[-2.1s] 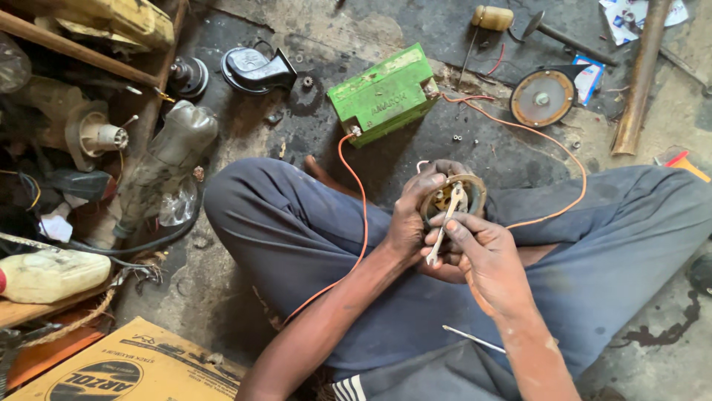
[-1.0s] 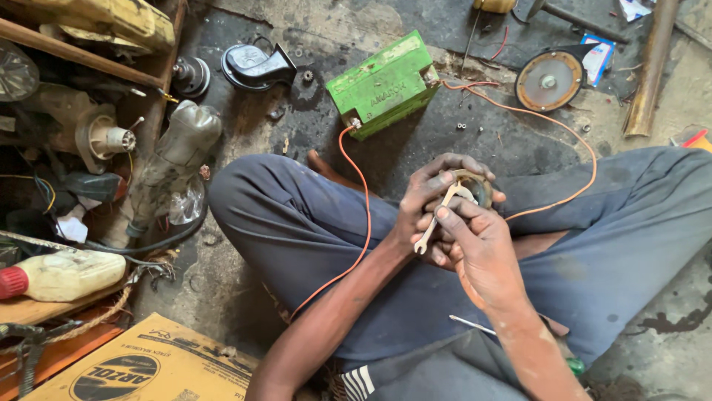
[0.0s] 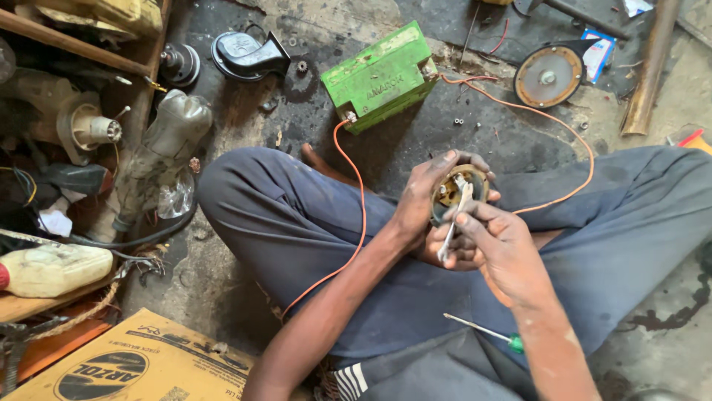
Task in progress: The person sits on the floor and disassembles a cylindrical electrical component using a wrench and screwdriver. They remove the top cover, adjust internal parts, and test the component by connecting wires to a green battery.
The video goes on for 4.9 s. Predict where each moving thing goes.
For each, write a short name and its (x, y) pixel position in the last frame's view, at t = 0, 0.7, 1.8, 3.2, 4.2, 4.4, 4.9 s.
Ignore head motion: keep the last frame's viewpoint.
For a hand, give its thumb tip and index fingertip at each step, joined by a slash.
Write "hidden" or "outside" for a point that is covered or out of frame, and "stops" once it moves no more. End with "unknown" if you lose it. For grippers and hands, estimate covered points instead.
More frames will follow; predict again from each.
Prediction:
round metal horn body with wire lead: (459, 193) (466, 191) (470, 200) (459, 232) (484, 204) (477, 209) (488, 216)
small silver wrench: (454, 225) (443, 216) (450, 227) (492, 242) (462, 229) (482, 233) (499, 240)
left hand: (451, 153)/(480, 167) (455, 166)/(483, 171) (461, 167)/(463, 182) (480, 189)/(481, 206) (465, 174)/(473, 182) (465, 171)/(477, 184) (480, 184)/(482, 192)
right hand: (462, 216)/(447, 218) (451, 209)/(437, 211) (462, 222)/(446, 224) (494, 246)/(483, 255) (466, 222)/(450, 231) (482, 233)/(464, 234) (501, 239)/(482, 238)

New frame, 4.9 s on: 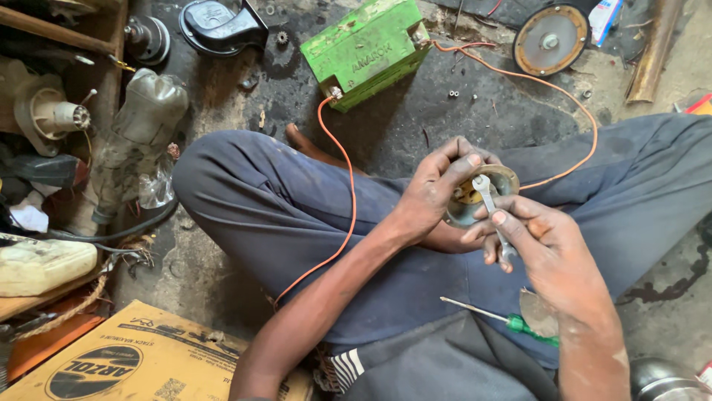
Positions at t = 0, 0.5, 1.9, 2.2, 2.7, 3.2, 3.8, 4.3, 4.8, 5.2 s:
round metal horn body with wire lead: (484, 193) (479, 171) (475, 180) (476, 186) (471, 191) (472, 188) stops
small silver wrench: (495, 218) (459, 213) (496, 188) (495, 182) (515, 189) (526, 187) (516, 188) (510, 186) stops
left hand: (475, 160)/(478, 168) (466, 150)/(462, 154) (478, 148)/(472, 154) (474, 153)/(474, 157) (468, 155)/(478, 161) (470, 156)/(472, 160) (475, 153)/(463, 162) stops
right hand: (497, 217)/(477, 217) (468, 207)/(446, 211) (497, 196)/(492, 177) (509, 194)/(503, 173) (517, 195)/(512, 185) (479, 176)/(482, 170) (478, 178)/(483, 171) (480, 181)/(484, 172) stops

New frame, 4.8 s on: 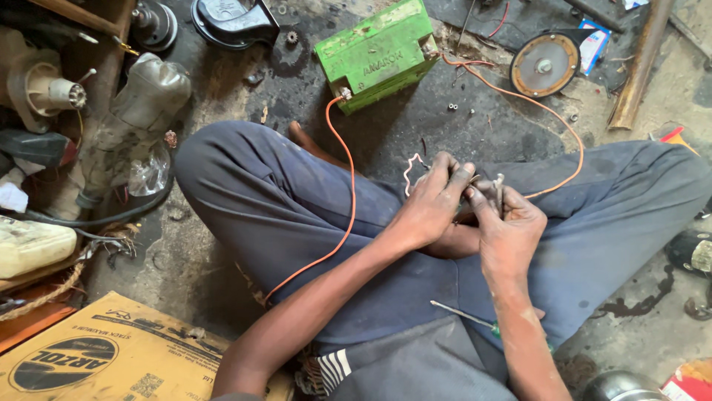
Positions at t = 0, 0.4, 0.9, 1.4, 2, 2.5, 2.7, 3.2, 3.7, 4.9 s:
round metal horn body with wire lead: (467, 198) (468, 200) (470, 199) (470, 198) (472, 197) (472, 197) (473, 198) (473, 200) (462, 187) (425, 144)
small silver wrench: (500, 194) (501, 195) (500, 195) (504, 194) (504, 192) (506, 194) (503, 193) (501, 193) (539, 177) (482, 139)
left hand: (466, 166)/(456, 172) (468, 168)/(456, 174) (467, 167)/(457, 174) (470, 174)/(467, 164) (470, 178)/(469, 172) (466, 172)/(460, 178) (469, 172)/(464, 176) (471, 176)/(467, 181) (456, 162)/(451, 166) (415, 123)/(417, 123)
right hand: (474, 191)/(476, 185) (473, 197)/(476, 186) (476, 191)/(476, 186) (477, 196)/(479, 188) (479, 193)/(483, 185) (479, 196)/(486, 187) (481, 192)/(483, 187) (483, 195)/(484, 187) (512, 192)/(516, 182) (482, 146)/(479, 134)

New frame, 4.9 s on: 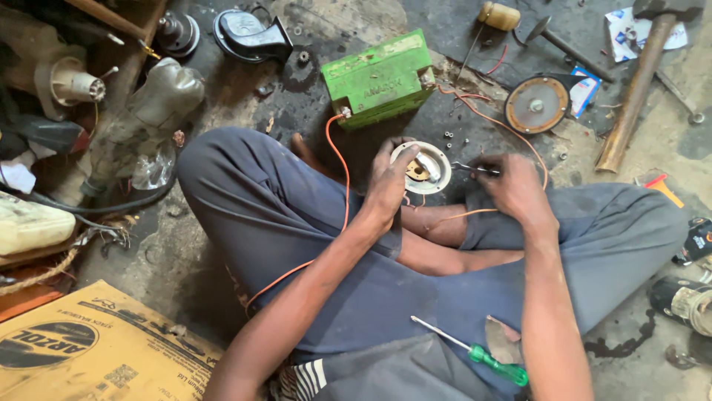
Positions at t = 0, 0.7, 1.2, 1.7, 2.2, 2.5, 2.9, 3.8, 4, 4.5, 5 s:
round metal horn body with wire lead: (422, 168) (433, 171) (438, 185) (467, 196) (464, 189) (459, 192) (460, 198) (457, 206) (452, 207) (456, 208) (460, 214)
green-handled screwdriver: (471, 350) (471, 350) (471, 350) (477, 361) (522, 397) (556, 327) (520, 287) (499, 283) (496, 272) (504, 280) (496, 293)
left hand: (414, 148)/(416, 148) (415, 142)/(443, 163) (451, 185)/(454, 179) (469, 220)/(479, 186) (468, 213)/(473, 174) (476, 212)/(474, 184) (477, 218)/(476, 193) (459, 223)/(462, 195) (457, 222)/(455, 192) (461, 221)/(457, 193) (466, 229)/(463, 203)
right hand: (477, 176)/(476, 164) (458, 170)/(448, 159) (527, 204)/(538, 191) (515, 395)/(512, 369) (539, 396)/(532, 372) (568, 359)/(564, 324) (526, 306)/(525, 275) (510, 300)/(497, 277) (505, 300)/(515, 268) (507, 306)/(508, 278) (507, 317)/(489, 281)

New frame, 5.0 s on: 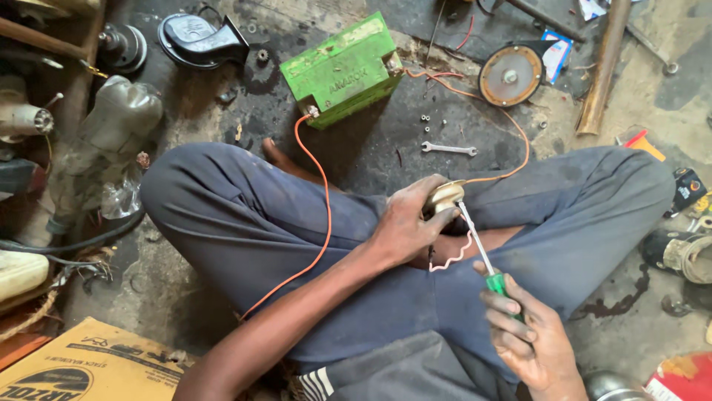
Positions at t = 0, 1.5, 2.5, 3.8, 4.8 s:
green-handled screwdriver: (491, 272) (495, 262) (499, 267) (490, 268) (497, 259)
right hand: (504, 295)/(482, 261) (509, 280)/(501, 254) (527, 286)/(497, 261) (507, 296)/(490, 265) (508, 285)/(515, 252)

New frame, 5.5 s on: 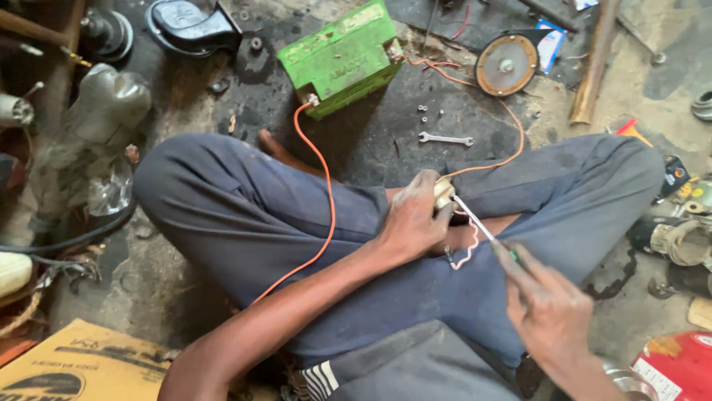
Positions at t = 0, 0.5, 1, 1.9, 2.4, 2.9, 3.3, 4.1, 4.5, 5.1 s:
round metal horn body with wire lead: (443, 195) (445, 196) (442, 191) (442, 188) (428, 176) (434, 185) (433, 180) (435, 183) (438, 184) (462, 200)
green-handled screwdriver: (498, 245) (498, 265) (506, 250) (493, 253) (479, 213) (493, 243) (502, 236) (493, 247) (499, 244) (492, 274)
left hand: (452, 205)/(439, 186) (453, 208)/(444, 188) (453, 201)/(443, 181) (448, 202)/(441, 180) (435, 187)/(426, 166) (439, 194)/(429, 173) (442, 191)/(433, 171) (443, 196)/(435, 175) (448, 196)/(438, 174) (465, 215)/(466, 194)
right hand: (508, 275)/(510, 244) (505, 295)/(500, 267) (525, 273)/(521, 243) (503, 282)/(497, 258) (500, 252)/(493, 229) (501, 275)/(494, 254) (521, 266)/(512, 245) (497, 277)/(490, 249) (519, 249)/(498, 237) (494, 270)/(487, 258)

